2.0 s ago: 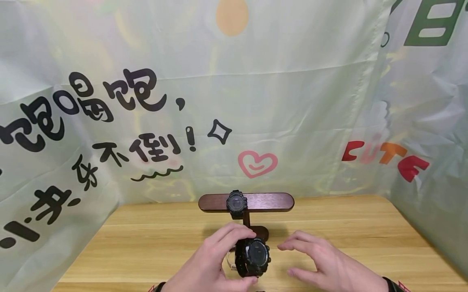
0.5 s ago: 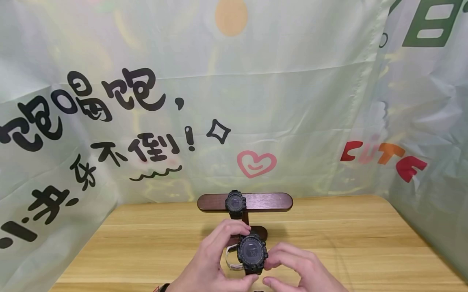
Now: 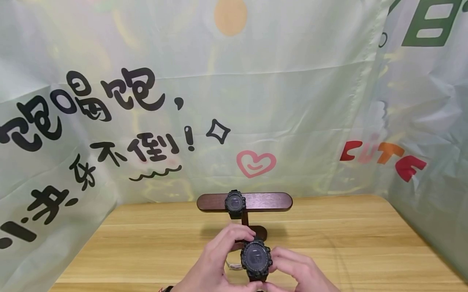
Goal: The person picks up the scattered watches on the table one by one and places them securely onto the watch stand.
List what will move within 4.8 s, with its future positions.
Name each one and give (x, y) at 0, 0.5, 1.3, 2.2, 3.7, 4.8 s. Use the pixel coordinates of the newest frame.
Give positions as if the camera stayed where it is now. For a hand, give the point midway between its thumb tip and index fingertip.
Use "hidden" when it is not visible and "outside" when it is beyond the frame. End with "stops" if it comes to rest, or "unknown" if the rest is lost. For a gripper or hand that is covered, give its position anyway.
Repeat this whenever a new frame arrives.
black digital sports watch: (256, 259) (257, 261) (259, 259) (259, 261) (269, 244) (283, 223)
left hand: (263, 262) (264, 265) (264, 263) (263, 263) (244, 240) (211, 207)
right hand: (264, 283) (264, 289) (268, 290) (265, 289) (275, 273) (290, 250)

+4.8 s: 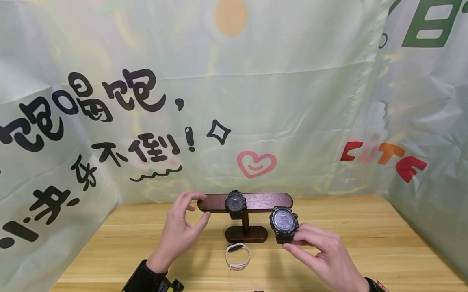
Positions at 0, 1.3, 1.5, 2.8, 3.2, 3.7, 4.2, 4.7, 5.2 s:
black digital sports watch: (284, 223) (297, 209) (299, 207) (294, 202) (289, 202) (288, 203) (288, 202) (285, 203) (281, 204)
right hand: (290, 250) (303, 234) (304, 232) (301, 222) (297, 222) (297, 222) (299, 219) (295, 220) (291, 221)

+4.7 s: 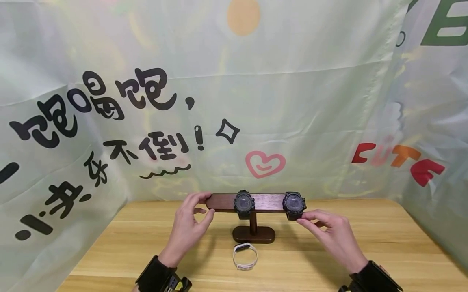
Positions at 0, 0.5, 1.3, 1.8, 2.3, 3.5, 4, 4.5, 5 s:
black digital sports watch: (294, 204) (290, 205) (281, 205) (276, 205) (271, 205) (265, 204) stops
right hand: (305, 222) (300, 223) (290, 222) (286, 222) (282, 222) (275, 222) (275, 223) (279, 229) (280, 252)

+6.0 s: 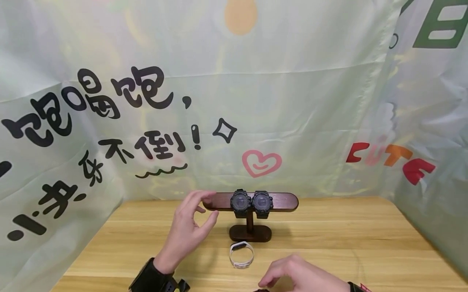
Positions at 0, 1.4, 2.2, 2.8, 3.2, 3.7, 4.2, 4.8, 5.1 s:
white-dial watch with brown strap: (261, 290) (262, 282) (269, 265) (270, 263) (268, 263) (264, 257) (262, 251) (261, 255) (262, 260)
left hand: (220, 205) (243, 225) (267, 272) (271, 272) (273, 270) (267, 260) (265, 255) (270, 257) (275, 260)
right hand: outside (273, 285) (279, 262) (279, 257) (277, 256) (278, 249) (274, 251) (274, 253) (273, 255)

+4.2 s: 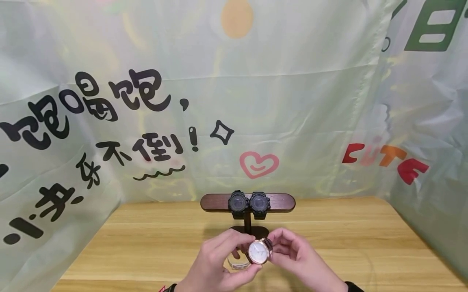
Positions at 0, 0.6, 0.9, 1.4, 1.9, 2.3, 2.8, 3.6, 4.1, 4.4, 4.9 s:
white-dial watch with brown strap: (259, 251) (259, 256) (259, 260) (265, 262) (264, 265) (259, 259) (240, 238) (214, 222) (201, 213) (195, 210) (196, 204)
left hand: (262, 255) (267, 257) (272, 260) (274, 266) (273, 267) (267, 261) (248, 240) (222, 224) (208, 215) (201, 211) (202, 206)
right hand: (271, 251) (272, 253) (270, 255) (271, 257) (268, 260) (268, 256) (284, 229) (292, 200) stops

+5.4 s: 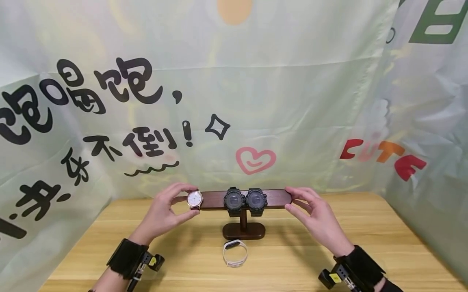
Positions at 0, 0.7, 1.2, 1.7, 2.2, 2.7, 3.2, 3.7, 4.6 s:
white-dial watch with brown strap: (195, 200) (201, 199) (210, 200) (215, 200) stops
left hand: (201, 203) (208, 203) (217, 204) (222, 203) (223, 204) (224, 204) (224, 204) (223, 204) (219, 201)
right hand: (290, 198) (290, 198) (290, 198) (289, 198) (289, 198) (289, 198) (289, 198) (289, 199) (300, 193)

